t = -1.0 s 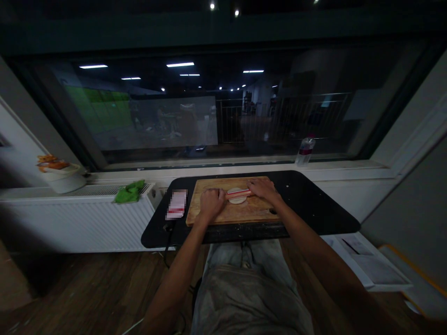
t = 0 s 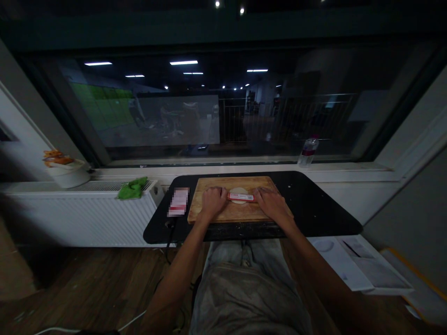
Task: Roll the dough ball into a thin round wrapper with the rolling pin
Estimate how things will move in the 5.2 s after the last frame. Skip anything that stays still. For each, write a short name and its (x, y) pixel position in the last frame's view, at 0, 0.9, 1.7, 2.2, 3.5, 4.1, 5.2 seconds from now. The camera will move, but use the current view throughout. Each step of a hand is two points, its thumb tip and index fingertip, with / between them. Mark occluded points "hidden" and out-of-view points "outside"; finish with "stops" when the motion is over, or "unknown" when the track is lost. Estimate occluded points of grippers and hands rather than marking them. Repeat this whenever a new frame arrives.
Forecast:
right hand: (256, 191)/(257, 193) (257, 193)/(257, 195) (254, 184)/(252, 184) (256, 187)/(253, 185) (259, 198)/(257, 195) (257, 193)/(256, 195) (254, 181)/(254, 184)

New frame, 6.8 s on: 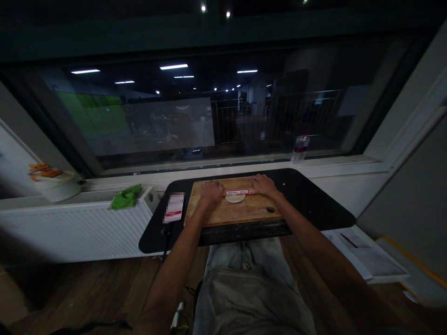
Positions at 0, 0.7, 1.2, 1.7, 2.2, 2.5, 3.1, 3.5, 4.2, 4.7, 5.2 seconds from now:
right hand: (251, 179)/(250, 181) (252, 189)/(249, 189) (250, 195)/(251, 197) (250, 191)/(249, 192) (250, 184)/(249, 185) (249, 179)/(249, 179) (250, 177)/(250, 180) (255, 183)/(253, 183) (256, 191)/(258, 194) (255, 201)/(255, 201) (255, 193)/(255, 191)

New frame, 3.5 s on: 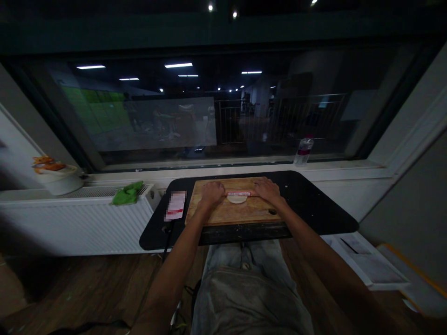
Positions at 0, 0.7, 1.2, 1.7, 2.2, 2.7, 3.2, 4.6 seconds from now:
right hand: (257, 184)/(254, 184) (258, 192)/(260, 195) (256, 202)/(257, 202) (257, 194)/(257, 192) (257, 184)/(255, 184) (253, 178)/(251, 181) (256, 184)/(251, 181) (250, 200)/(250, 194)

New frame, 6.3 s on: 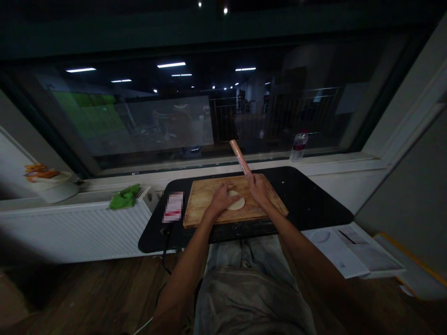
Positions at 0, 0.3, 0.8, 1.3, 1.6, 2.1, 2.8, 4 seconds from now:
wooden rolling pin with red and white label: (243, 164) (242, 164) (242, 165) (233, 171) (231, 174) (231, 175) (229, 193) (226, 198)
flat round dough wrapper: (235, 201) (235, 202) (234, 201) (225, 193) (229, 196) stops
left hand: (239, 195)/(234, 184) (237, 194)/(236, 189) (235, 193)/(235, 194) (216, 185)/(217, 187) (221, 185)/(218, 185) (218, 186)/(216, 185) (213, 185)/(214, 187) (216, 195)/(218, 189)
right hand: (249, 173)/(246, 178) (249, 173)/(246, 179) (247, 174)/(245, 180) (242, 178)/(240, 179) (239, 180)/(238, 181) (238, 181)/(238, 181) (238, 185)/(238, 191) (240, 191)/(239, 185)

